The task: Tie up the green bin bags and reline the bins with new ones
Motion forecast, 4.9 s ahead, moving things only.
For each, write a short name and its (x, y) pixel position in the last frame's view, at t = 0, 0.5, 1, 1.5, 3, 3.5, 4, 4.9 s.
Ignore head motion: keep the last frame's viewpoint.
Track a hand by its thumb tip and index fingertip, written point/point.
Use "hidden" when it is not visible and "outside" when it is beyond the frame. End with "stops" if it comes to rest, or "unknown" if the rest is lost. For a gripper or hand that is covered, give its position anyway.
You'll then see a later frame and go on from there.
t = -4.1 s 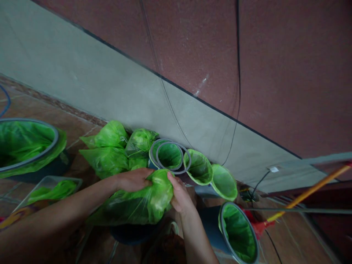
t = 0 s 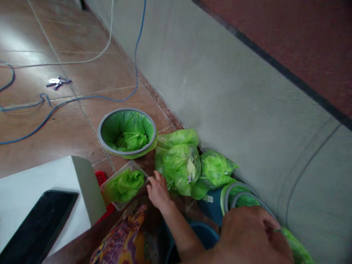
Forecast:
new green bin liner: (127, 185) (135, 170) (233, 198) hidden hidden hidden hidden hidden
left hand: (281, 242)/(287, 236) (277, 231)/(287, 229) (241, 214)/(241, 198) unknown
right hand: (151, 185)/(149, 178) (147, 167)/(144, 164) unknown

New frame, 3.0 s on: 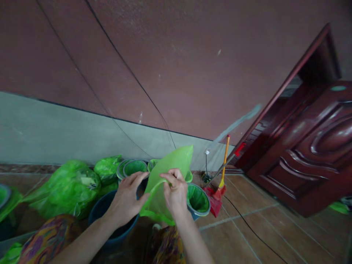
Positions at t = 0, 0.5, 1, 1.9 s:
new green bin liner: (165, 183) (176, 177) (167, 172) (170, 165)
left hand: (145, 190)/(147, 174) (143, 178)/(147, 172) (146, 183)/(143, 168) (139, 167)/(143, 153)
right hand: (169, 184)/(158, 176) (179, 184)/(169, 173) (189, 183)/(182, 171) (202, 177)/(199, 172)

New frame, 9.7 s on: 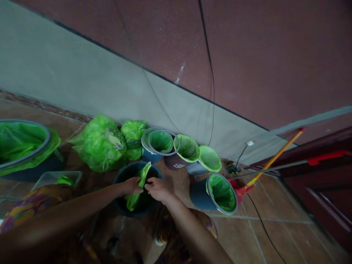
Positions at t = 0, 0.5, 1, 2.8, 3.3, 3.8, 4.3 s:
left hand: (141, 192)/(141, 189) (139, 189)/(141, 188) (127, 168)/(128, 171) (123, 175)/(129, 167) (130, 163)/(130, 167) (129, 162)/(131, 161) (140, 164)/(145, 162)
right hand: (143, 186)/(144, 184) (142, 183)/(142, 188) (160, 199)/(161, 197) (162, 181)/(166, 174) (160, 172)/(158, 174) (160, 169)/(161, 166) (153, 167)/(148, 166)

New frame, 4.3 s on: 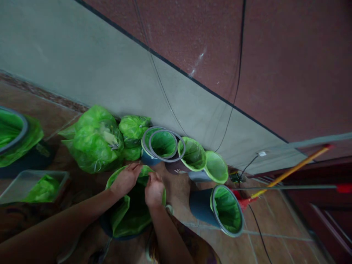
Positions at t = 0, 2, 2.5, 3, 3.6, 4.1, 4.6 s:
new green bin liner: (135, 202) (131, 182) (133, 183) (135, 183) (135, 183) (131, 183) (134, 181)
dark blue round bin: (133, 204) (133, 204) (133, 204) (133, 204) (133, 204) (132, 187) (134, 185)
right hand: (153, 177)/(147, 175) (160, 172)/(158, 172) unknown

